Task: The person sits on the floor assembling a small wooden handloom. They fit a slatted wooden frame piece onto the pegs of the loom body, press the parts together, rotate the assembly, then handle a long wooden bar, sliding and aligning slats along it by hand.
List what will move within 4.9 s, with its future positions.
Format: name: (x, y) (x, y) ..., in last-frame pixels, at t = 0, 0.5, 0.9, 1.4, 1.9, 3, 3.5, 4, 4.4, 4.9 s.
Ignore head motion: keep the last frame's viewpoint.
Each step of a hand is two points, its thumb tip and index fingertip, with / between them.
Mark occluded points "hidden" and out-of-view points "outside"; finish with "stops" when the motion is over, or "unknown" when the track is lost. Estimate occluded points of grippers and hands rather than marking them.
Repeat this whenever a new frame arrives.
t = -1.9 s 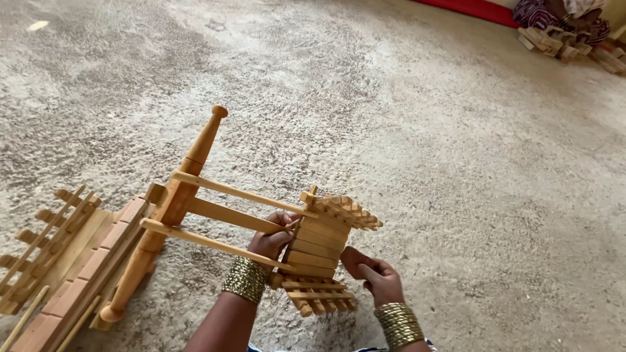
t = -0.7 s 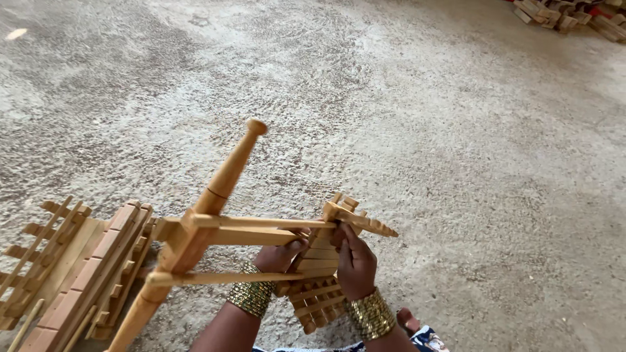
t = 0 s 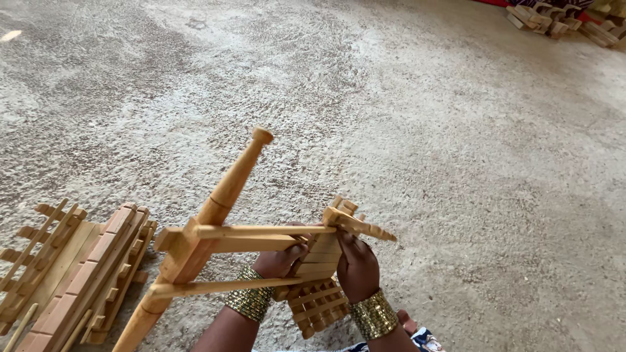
wooden cart-like frame with turned crossbar: (276, 242) (269, 239) (267, 234) (263, 231) (262, 229) (277, 236) (269, 232) stops
small brown piece of sandpaper: (342, 233) (329, 235) (331, 233) (340, 236) (357, 214) (368, 217) (374, 211) (380, 220) (374, 218) (380, 218)
left hand: (304, 248)/(307, 239) (302, 244)/(304, 243) (295, 237)/(295, 228) (292, 236)/(293, 227) (289, 234)/(291, 227) (301, 244)/(303, 237) (294, 236)/(296, 228) stops
right hand: (346, 248)/(339, 227) (334, 254)/(327, 239) (329, 247)/(324, 229) (334, 239)/(337, 228) (364, 221)/(367, 219) (371, 228)/(358, 209) (378, 223)/(370, 208) (383, 233)/(381, 210) (378, 230)/(374, 209) (385, 226)/(381, 209)

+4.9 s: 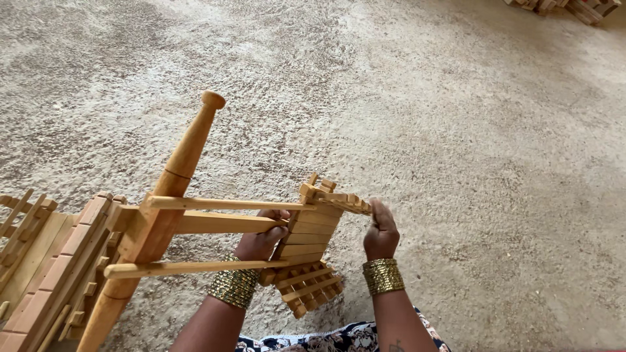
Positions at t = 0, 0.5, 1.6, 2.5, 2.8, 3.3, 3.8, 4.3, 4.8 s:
small brown piece of sandpaper: (374, 208) (368, 204) (375, 208) (355, 208) (359, 210) (348, 207) (359, 208) (353, 204) (359, 205)
right hand: (379, 217)/(375, 199) (373, 221)/(368, 200) (382, 217)/(372, 204) (356, 219)/(355, 210) (364, 221)/(359, 212) (351, 214)/(347, 200) (358, 211)/(359, 203) (354, 217)/(353, 197) (364, 213)/(359, 201)

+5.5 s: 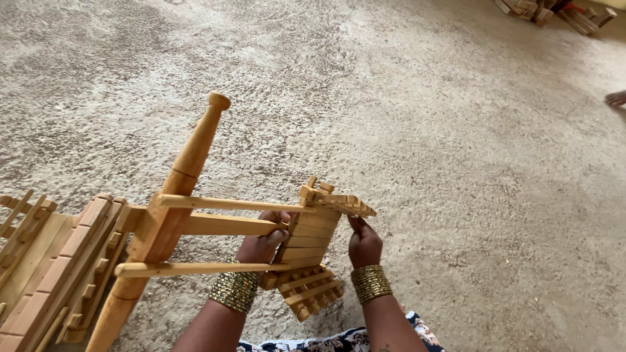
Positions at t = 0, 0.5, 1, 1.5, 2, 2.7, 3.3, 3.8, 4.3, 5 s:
wooden cart-like frame with turned crossbar: (254, 228) (251, 225) (260, 229) (254, 226) (256, 227) (242, 221) (242, 221) (243, 220) (229, 213) (253, 214)
small brown piece of sandpaper: (352, 221) (342, 214) (338, 220) (316, 219) (331, 224) (322, 237) (311, 262) (311, 265) (312, 268) (340, 249)
left hand: (285, 231)/(287, 222) (283, 229)/(284, 220) (286, 235)/(288, 227) (283, 230)/(285, 220) (285, 233)/(287, 222) (274, 228)/(275, 217) (272, 227)/(275, 216) (273, 227)/(275, 216) (264, 220)/(262, 208) (281, 224)/(275, 196)
right hand: (358, 226)/(355, 219) (344, 220)/(343, 208) (337, 226)/(339, 220) (316, 236)/(315, 227) (332, 230)/(328, 215) (323, 245)/(316, 233) (321, 269)/(302, 269) (300, 272)/(292, 269) (321, 267)/(309, 269) (346, 254)/(336, 253)

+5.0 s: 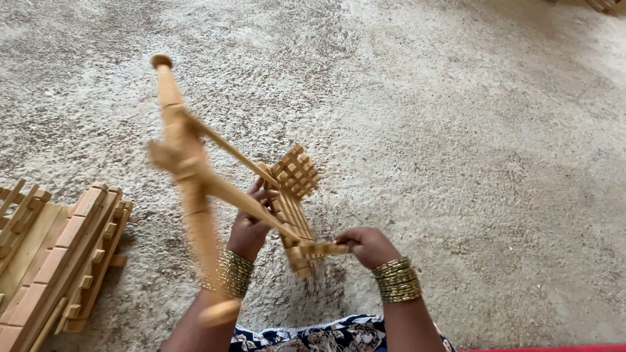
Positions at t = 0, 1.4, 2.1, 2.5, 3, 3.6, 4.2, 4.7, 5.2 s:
wooden cart-like frame with turned crossbar: (249, 205) (307, 197) (320, 174) (322, 174) (325, 171) (318, 170) (317, 179) (324, 169) (322, 157)
small brown piece of sandpaper: (342, 242) (357, 228) (356, 204) (360, 212) (352, 207) (348, 205) (343, 216) (304, 231) (309, 149)
left hand: (279, 216)/(273, 186) (310, 237)/(276, 192) (309, 223)/(275, 195) (313, 227)/(276, 195) (302, 217)/(278, 181) (275, 198)/(274, 178) stops
right hand: (348, 246)/(338, 245) (362, 235)/(364, 225) (354, 225)/(347, 214) (354, 232)/(342, 219) (356, 222)/(344, 211) (346, 217)/(337, 209) (346, 224)/(333, 212) (309, 242)/(294, 227) (308, 176)/(296, 158)

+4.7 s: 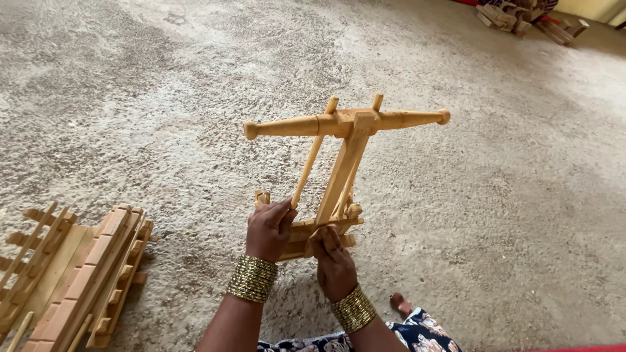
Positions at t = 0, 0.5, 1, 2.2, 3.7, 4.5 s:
wooden cart-like frame with turned crossbar: (335, 186) (333, 176) (332, 183) (270, 185) stops
small brown piece of sandpaper: (321, 238) (328, 169) (349, 167) (321, 241) (335, 249) (368, 209)
left hand: (294, 211)/(293, 200) (292, 210)/(292, 200) (292, 208)/(292, 195) (267, 205)/(272, 207) (282, 211)/(275, 210) (285, 212)/(278, 209)
right hand: (325, 247)/(313, 234) (327, 189)/(319, 176) (348, 189)/(338, 178) (323, 249)/(315, 252) (336, 258)/(329, 244) (372, 225)/(364, 220)

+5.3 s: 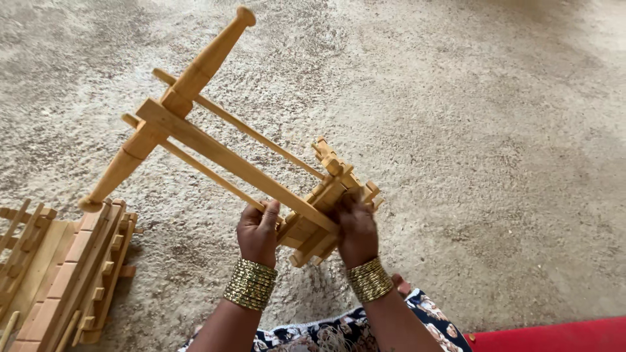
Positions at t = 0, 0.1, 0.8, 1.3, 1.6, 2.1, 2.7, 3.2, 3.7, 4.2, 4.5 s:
wooden cart-like frame with turned crossbar: (262, 181) (259, 179) (272, 182) (273, 186) (265, 180) (268, 172) (272, 174) (266, 173) (265, 175) (277, 168) (289, 162)
small brown piece of sandpaper: (347, 200) (339, 209) (341, 194) (349, 206) (341, 210) (345, 205) (349, 212) (338, 213) (295, 243) (316, 206) (314, 196)
left hand: (271, 204)/(274, 209) (266, 203)/(273, 207) (275, 202)/(282, 207) (274, 204)/(282, 208) (268, 202)/(276, 206) (272, 203)/(282, 205) (278, 206)/(285, 204) (275, 208)/(284, 207) (268, 211)/(276, 205) (281, 216)/(290, 210) (289, 215)/(300, 212)
right hand: (340, 213)/(337, 208) (335, 222)/(330, 212) (336, 202)/(337, 194) (340, 216)/(336, 206) (342, 221)/(336, 214) (346, 217)/(337, 209) (351, 216)/(339, 205) (337, 232)/(328, 216) (303, 266)/(285, 247) (314, 227)/(306, 211) (314, 217)/(302, 198)

